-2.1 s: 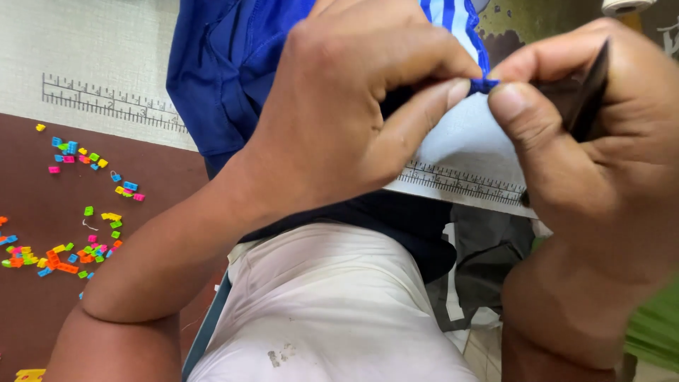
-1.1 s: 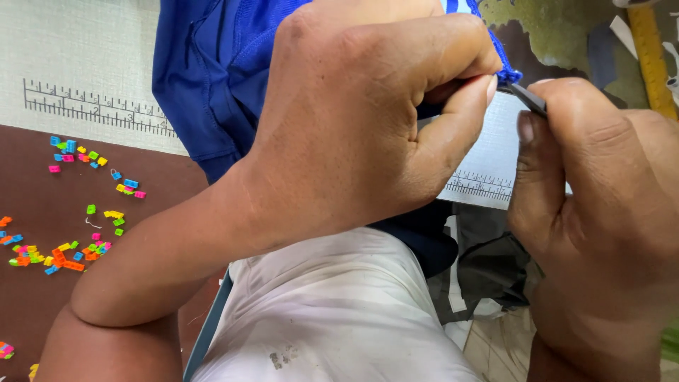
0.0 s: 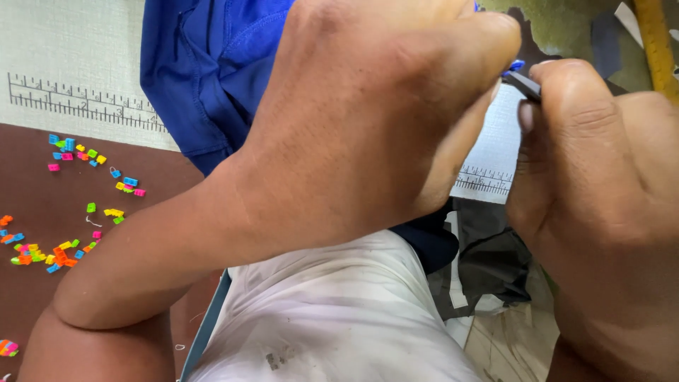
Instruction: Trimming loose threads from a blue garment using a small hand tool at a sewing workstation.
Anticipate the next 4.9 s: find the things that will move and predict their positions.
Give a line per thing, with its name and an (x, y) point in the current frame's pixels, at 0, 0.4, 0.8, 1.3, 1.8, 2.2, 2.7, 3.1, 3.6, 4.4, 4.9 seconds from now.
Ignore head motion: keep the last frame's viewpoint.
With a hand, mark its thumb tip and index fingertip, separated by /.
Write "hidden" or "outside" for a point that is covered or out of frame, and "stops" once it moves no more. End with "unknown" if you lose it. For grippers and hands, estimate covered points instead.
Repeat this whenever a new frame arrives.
blue garment with light blue stripes: (236, 64) (234, 65) (239, 67) (240, 68) (247, 73) (245, 73) (245, 75) (235, 81) (222, 86) (219, 86) (222, 76)
black thread snips: (530, 90) (526, 98) (524, 110) (514, 105) (566, 161) (558, 176) (568, 177) (558, 171) (533, 167) (553, 158) (523, 181)
left hand: (473, 70)/(458, 109) (449, 55)/(433, 98) (458, 61)/(438, 104) (462, 58)/(437, 104) (472, 78)/(442, 120) (436, 150)/(395, 162) (456, 123)/(443, 112) (449, 145)/(409, 147) (429, 124)/(376, 138) (386, 96)/(385, 155) (389, 86)/(377, 137)
right hand: (545, 101)/(540, 73) (528, 108)/(524, 82) (528, 108)/(523, 100) (517, 104)/(514, 97) (509, 122)/(524, 97) (477, 128)/(491, 126) (475, 120)/(492, 121) (471, 119)/(492, 119) (469, 119)/(484, 123) (476, 119)/(493, 115) (475, 124)/(479, 128)

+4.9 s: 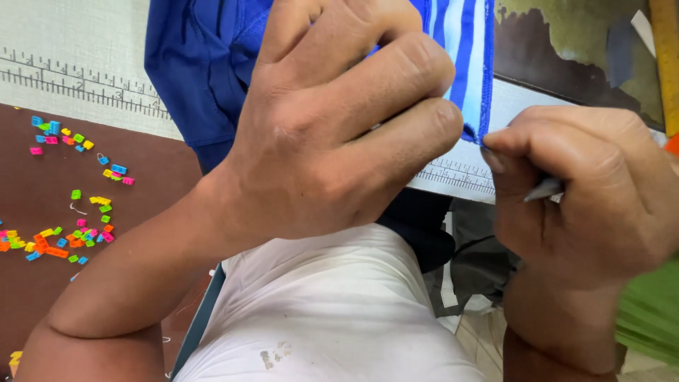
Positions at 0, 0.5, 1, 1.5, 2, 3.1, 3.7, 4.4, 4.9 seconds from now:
blue garment with light blue stripes: (242, 64) (318, 23) (333, 20) (314, 43) (323, 34) (328, 50) (321, 27) (320, 34) (334, 2)
black thread snips: (547, 189) (576, 200) (510, 224) (495, 244) (519, 133) hidden hidden hidden hidden
left hand: (437, 84)/(409, 138) (451, 117)/(441, 147) (449, 122)/(430, 153) (420, 122)/(396, 178) (413, 109)/(404, 154) (424, 134)/(416, 140) (449, 101)/(470, 88) (439, 95)/(456, 95) (465, 61)/(466, 92)
right hand: (501, 128)/(502, 133) (490, 145)/(526, 137) (481, 156)/(471, 157) (482, 179)/(473, 164) (516, 123)/(506, 91) (460, 119)/(436, 119) (446, 132)/(472, 105) (477, 148)/(482, 134) (508, 143)/(506, 133)

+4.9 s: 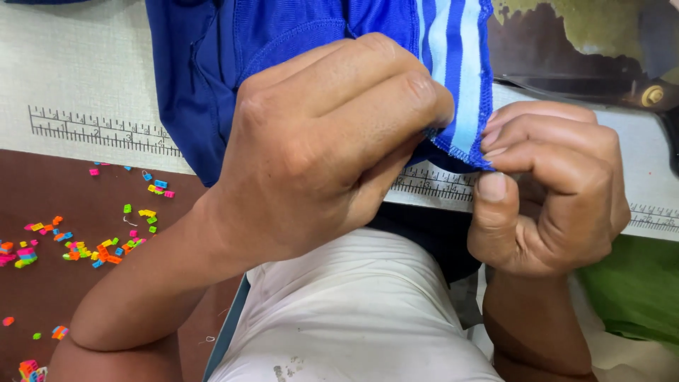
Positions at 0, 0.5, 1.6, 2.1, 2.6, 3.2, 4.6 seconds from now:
blue garment with light blue stripes: (292, 45) (265, 37) (254, 43) (330, 13) (330, 1) stops
black thread snips: hidden hidden (584, 71) (516, 95) (482, 68) (483, 68) (478, 71)
left hand: (428, 96)/(435, 126) (401, 73)/(432, 105) (379, 107)/(362, 62) (417, 92)/(381, 38) (392, 82)/outside (390, 87)/outside (387, 79)/outside
right hand: (496, 171)/(501, 155) (509, 165)/(514, 149) (602, 88)/(593, 52) (523, 106)/(524, 63) (469, 67)/(472, 45) (470, 70)/(475, 49) (474, 71)/(477, 40)

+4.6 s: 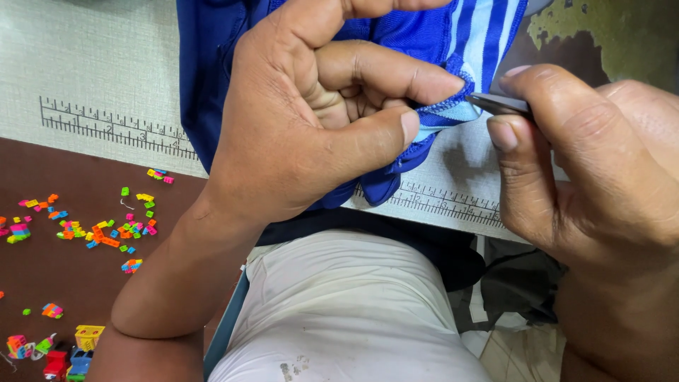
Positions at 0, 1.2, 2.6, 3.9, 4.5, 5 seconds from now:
blue garment with light blue stripes: (371, 32) (369, 34) (365, 34) (377, 51) stops
black thread snips: (512, 107) (510, 106) (515, 111) (501, 124) (499, 125) (506, 125)
left hand: (421, 111)/(402, 22) (414, 115)/(403, 24) (407, 117)/(421, 31) (439, 127)/(439, 72) (440, 130)/(441, 76) (430, 131)/(433, 81)
right hand: (510, 109)/(514, 74) (509, 105)/(517, 79) (516, 114)/(524, 84) (490, 128)/(499, 105) (496, 127)/(502, 99) (497, 130)/(505, 100)

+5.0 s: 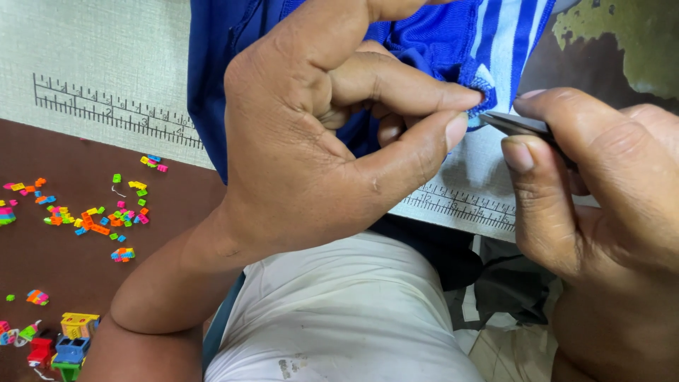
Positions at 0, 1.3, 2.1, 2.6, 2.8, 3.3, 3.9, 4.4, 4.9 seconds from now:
blue garment with light blue stripes: (408, 45) (413, 53) (418, 58) (418, 50) (417, 49) (423, 72) (430, 64) (421, 55) (426, 65)
black thread snips: (528, 127) (533, 132) (517, 133) (531, 131) (532, 130) (528, 134) (531, 135) (545, 132) (528, 133)
left hand: (456, 130)/(466, 78) (468, 117)/(489, 64) (464, 117)/(488, 69) (464, 125)/(490, 77) (457, 111)/(484, 65) (466, 114)/(496, 68) (469, 118)/(504, 77) (467, 116)/(503, 77) (460, 114)/(502, 74)
right hand: (519, 132)/(527, 102) (517, 130)/(524, 103) (511, 130)/(517, 110) (511, 142)/(518, 116) (516, 131)/(523, 106) (513, 133)/(521, 110) (523, 135)/(525, 111) (532, 135)/(536, 109) (518, 133)/(524, 110)

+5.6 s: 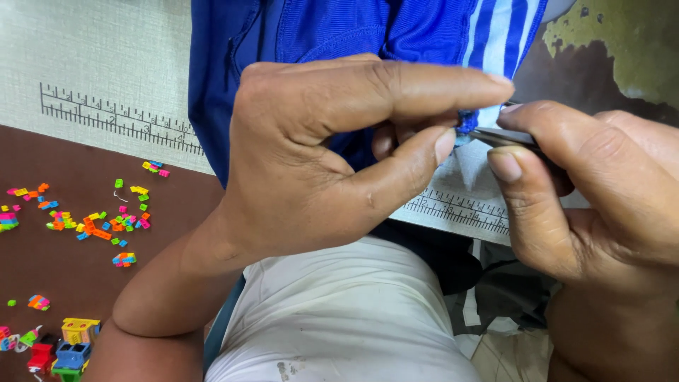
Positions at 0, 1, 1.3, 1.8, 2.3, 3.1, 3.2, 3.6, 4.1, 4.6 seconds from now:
blue garment with light blue stripes: (350, 37) (417, 147) (372, 176) (295, 123) (345, 104) (363, 93) (368, 84) (323, 151) (322, 150) (311, 76)
black thread snips: (515, 140) (506, 153) (521, 181) (601, 210) (594, 158) (600, 154) (575, 173) (500, 160) (492, 157) (478, 158)
left hand: (449, 120)/(488, 86) (407, 156)/(385, 72) (463, 184)/(452, 158) (426, 223)/(424, 198) (370, 149)/(421, 169) (409, 188)/(394, 183) (404, 179)/(390, 175) (414, 161)/(401, 157) (417, 164)/(404, 160) (423, 164)/(410, 161)
right hand: (505, 138)/(509, 114) (437, 156)/(482, 127) (444, 166)/(486, 139) (469, 180)/(507, 153) (514, 124)/(550, 93) (486, 169)/(510, 138) (474, 184)/(497, 154) (461, 181)/(476, 149) (480, 182)/(491, 146) (482, 170)/(484, 130)

